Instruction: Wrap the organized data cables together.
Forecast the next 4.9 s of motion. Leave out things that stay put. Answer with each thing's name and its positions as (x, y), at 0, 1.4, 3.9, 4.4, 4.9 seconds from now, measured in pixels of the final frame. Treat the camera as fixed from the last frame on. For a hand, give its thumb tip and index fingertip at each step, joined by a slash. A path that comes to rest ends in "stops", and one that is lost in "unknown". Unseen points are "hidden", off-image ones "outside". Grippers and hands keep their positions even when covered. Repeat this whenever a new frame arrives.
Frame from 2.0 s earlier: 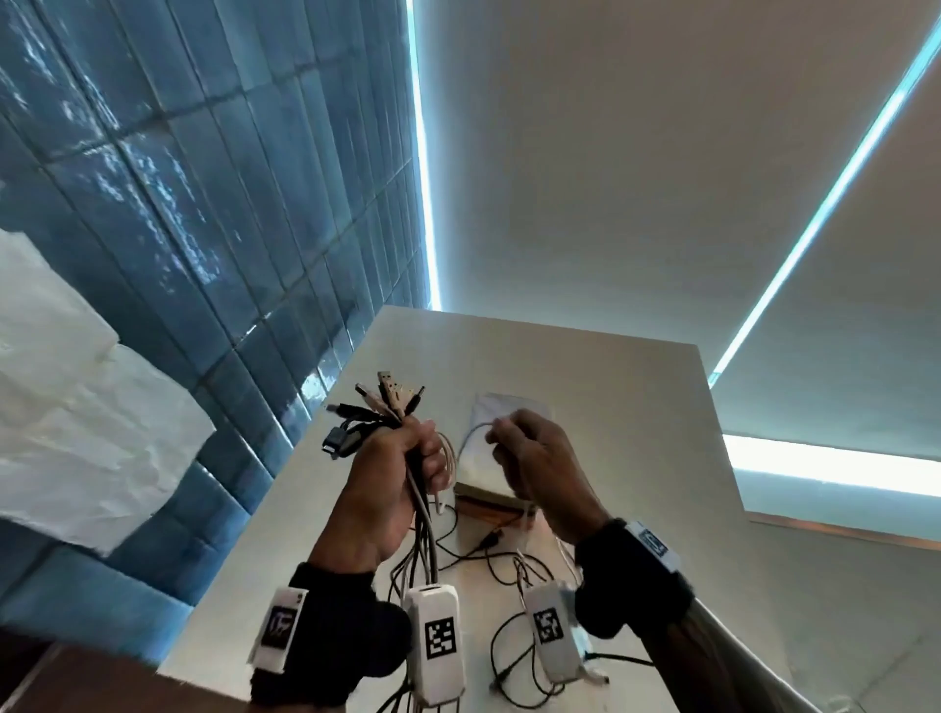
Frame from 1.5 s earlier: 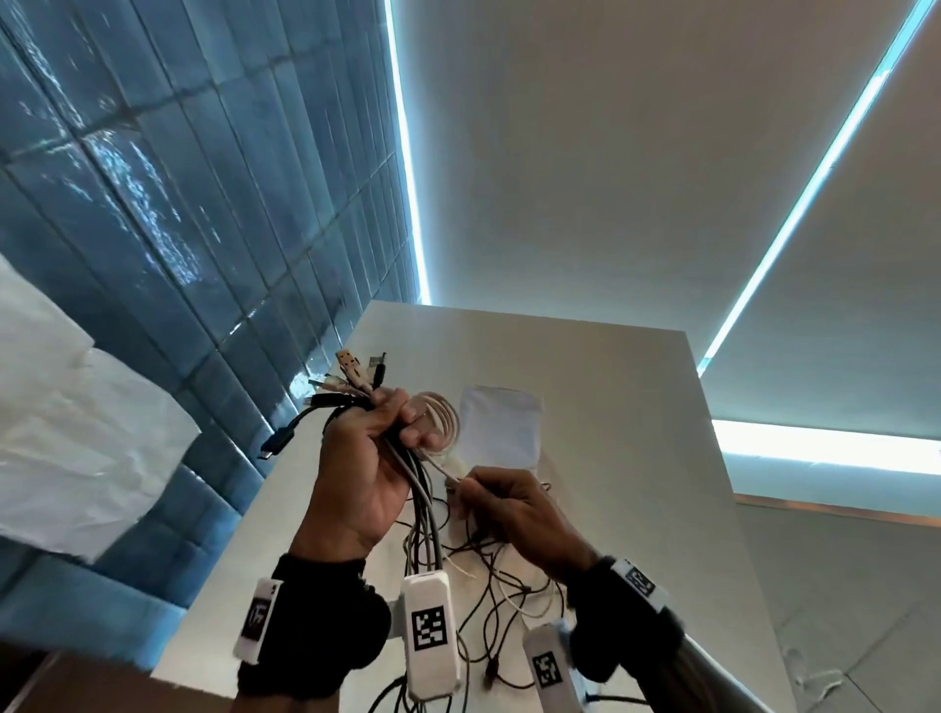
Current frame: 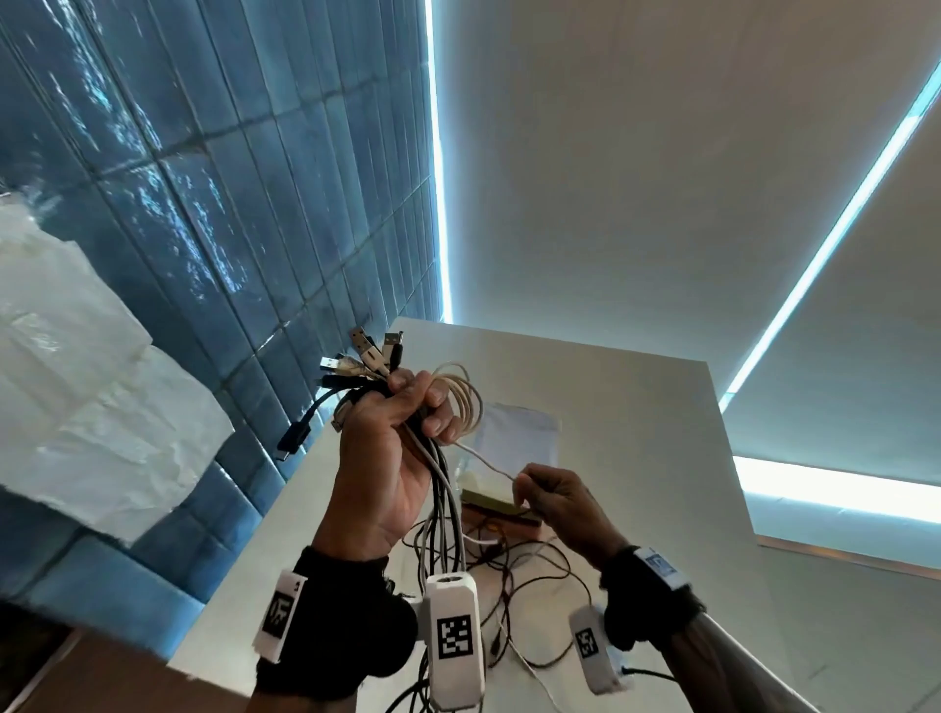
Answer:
bundle of black and white data cables: (407, 412) (405, 410) (437, 426) (446, 418) hidden
left hand: (429, 381)/(402, 388) (423, 377)/(409, 388) (476, 399)/(458, 422) (478, 392)/(474, 419) unknown
right hand: (515, 477)/(519, 502) (508, 476)/(508, 501) (459, 502)/(457, 497) (492, 475)/(492, 488) unknown

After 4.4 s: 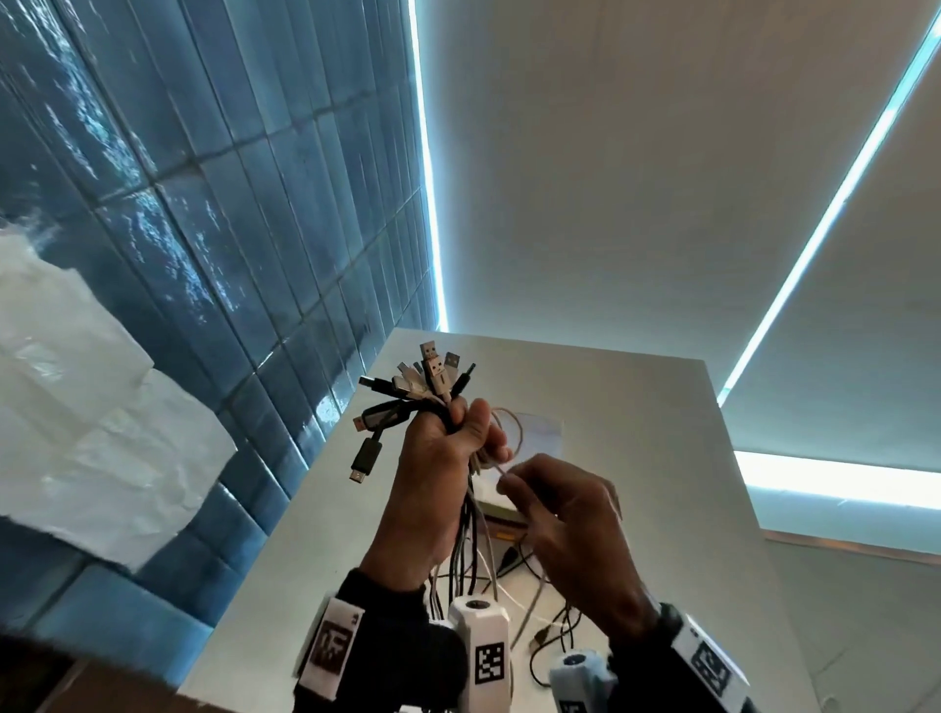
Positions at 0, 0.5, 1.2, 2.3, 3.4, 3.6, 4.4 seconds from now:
bundle of black and white data cables: (453, 429) hidden hidden (500, 391) (440, 444) (446, 442) (477, 430)
black data cable: (556, 632) (556, 632) (556, 632) (556, 632) (574, 618) (573, 630) (545, 551)

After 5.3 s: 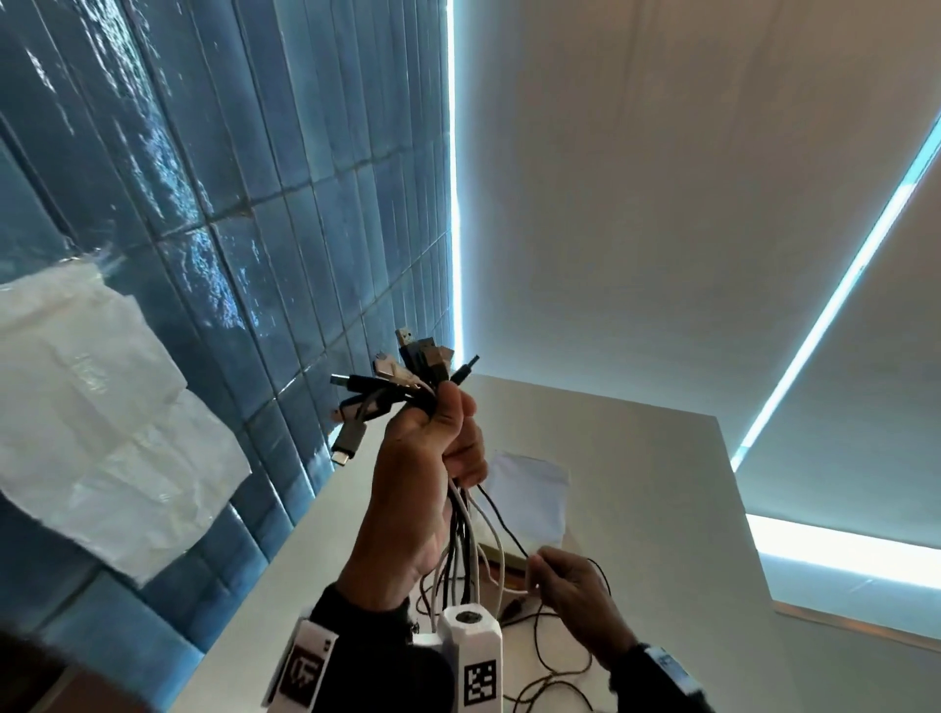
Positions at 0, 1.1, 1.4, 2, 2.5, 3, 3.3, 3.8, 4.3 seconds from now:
bundle of black and white data cables: (438, 429) (384, 474) (383, 475) (427, 475) (440, 474) (370, 420) (320, 388) (465, 447) (461, 443)
black data cable: hidden (591, 582) (574, 573) (532, 574) (533, 631) (523, 554) (528, 544) (617, 588) (530, 576)
left hand: (454, 385)/(467, 423) (407, 441)/(396, 475) (404, 444)/(394, 479) (472, 462)/(461, 484) (473, 439)/(482, 483) (400, 359)/(402, 407) (338, 314)/(359, 361) (489, 406)/(499, 448) (476, 401)/(482, 450)
right hand: (528, 557)/(535, 590) (511, 610)/(494, 597) (525, 619)/(508, 602) (511, 460)/(519, 474) (473, 481)/(482, 498) (541, 546)/(549, 592) (572, 570)/(589, 612) (576, 473)/(568, 506) (512, 499)/(524, 534)

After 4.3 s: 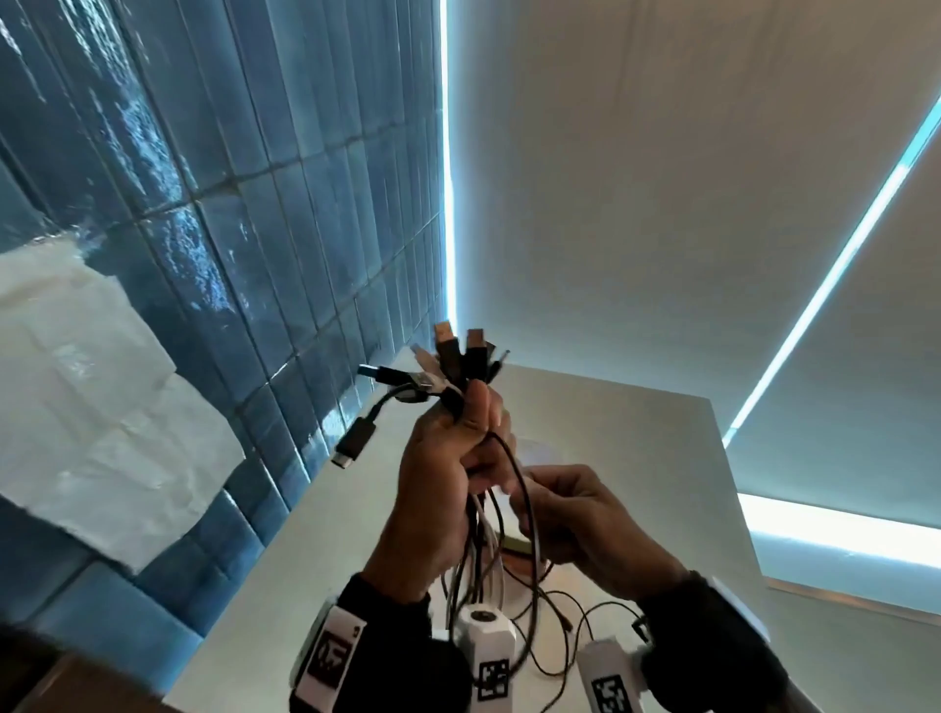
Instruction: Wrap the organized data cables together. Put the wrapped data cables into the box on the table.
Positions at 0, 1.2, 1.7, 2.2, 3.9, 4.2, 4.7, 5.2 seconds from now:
bundle of black and white data cables: (465, 426) (427, 411) (429, 419) hidden (516, 371) (482, 358) (499, 388) (452, 410)
black data cable: (535, 559) (513, 423) (511, 464) hidden hidden hidden hidden hidden
left hand: (479, 383)/(485, 433) (433, 359)/(455, 393) (434, 365)/(446, 400) unknown
right hand: (515, 483)/(526, 516) (556, 409)/(547, 426) (564, 515)/(546, 510) unknown

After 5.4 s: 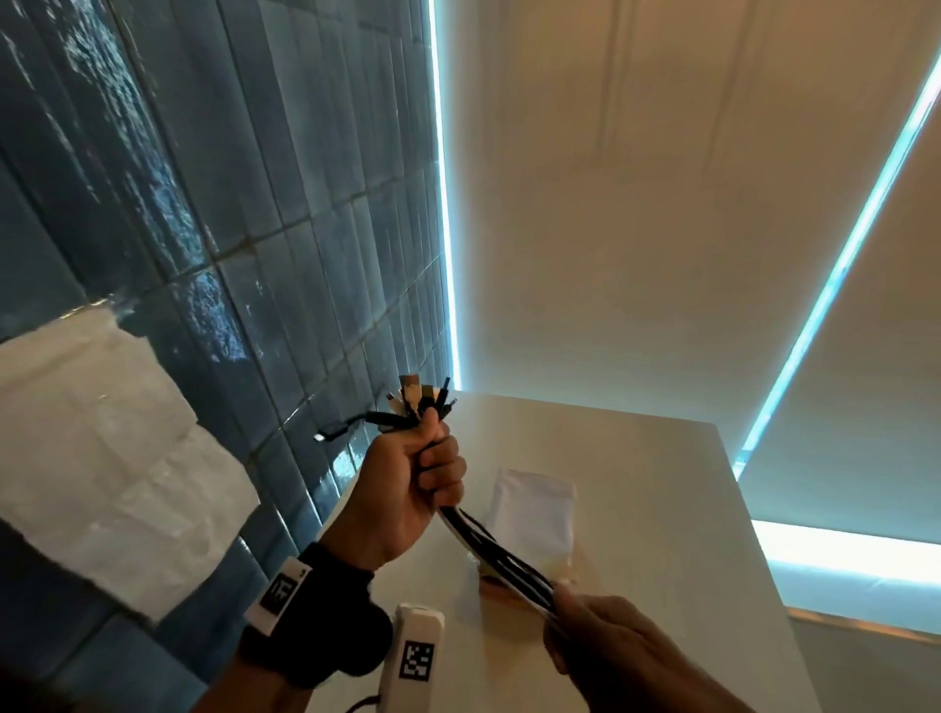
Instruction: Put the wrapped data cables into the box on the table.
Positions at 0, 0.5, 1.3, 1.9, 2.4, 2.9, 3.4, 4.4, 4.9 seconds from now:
bundle of black and white data cables: (438, 482) (505, 552) (531, 583) (474, 507) (481, 500) (385, 451) (456, 463) (456, 524) (505, 580)
left hand: (439, 413)/(432, 440) (567, 593)/(541, 580) (583, 615)/(575, 640) (467, 459)/(469, 525) (545, 468)/(545, 507) (383, 371)/(375, 416) (505, 421)/(473, 459) (511, 493)/(477, 523) (545, 633)/(565, 600)
right hand: (547, 578)/(561, 663) (536, 514)/(544, 523) (530, 550)/(547, 527) (577, 486)/(554, 504) (524, 597)/(504, 557) (528, 626)/(507, 644) (459, 536)/(463, 585) (498, 619)/(535, 644) (529, 594)/(516, 586)

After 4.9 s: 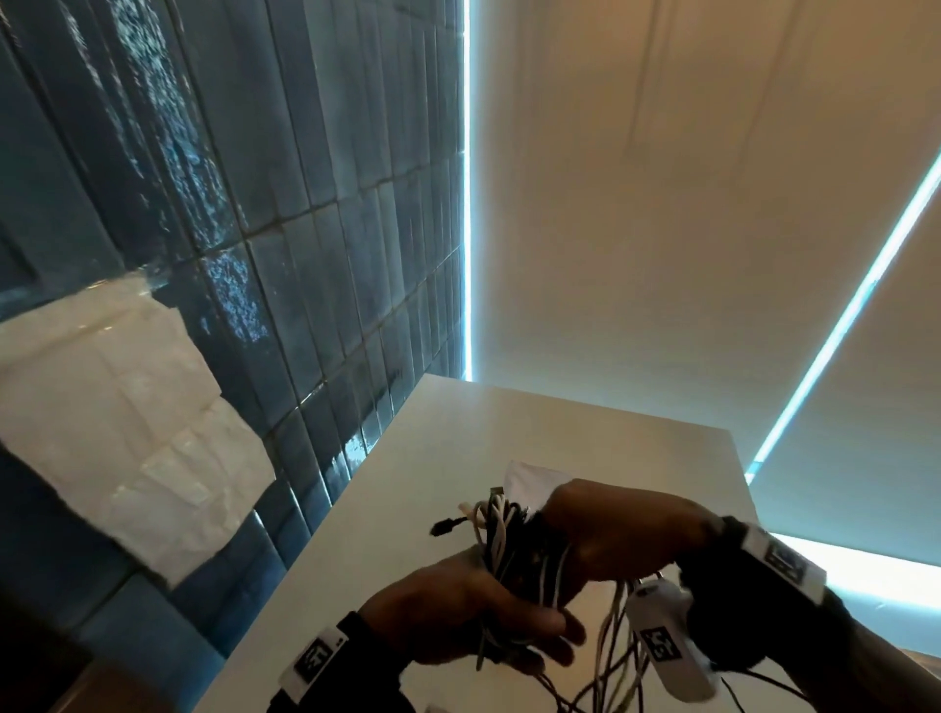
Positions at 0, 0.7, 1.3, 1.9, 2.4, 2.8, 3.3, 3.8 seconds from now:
bundle of black and white data cables: (519, 566) (456, 526) (479, 525) (455, 484) (490, 465) (479, 505) (518, 560) (519, 581)
left hand: (557, 620)/(578, 590) (500, 541)/(496, 542) (528, 494)/(524, 526) (475, 424)/(466, 461) (513, 412)/(527, 432) (538, 476)/(499, 487) (564, 619)/(565, 571) (578, 615)/(593, 579)
right hand: (542, 581)/(529, 574) (617, 513)/(626, 562) (497, 552)/(483, 525) (561, 644)/(537, 632) (518, 577)/(517, 633) (520, 634)/(555, 664) (559, 551)/(594, 555) (539, 503)/(554, 515)

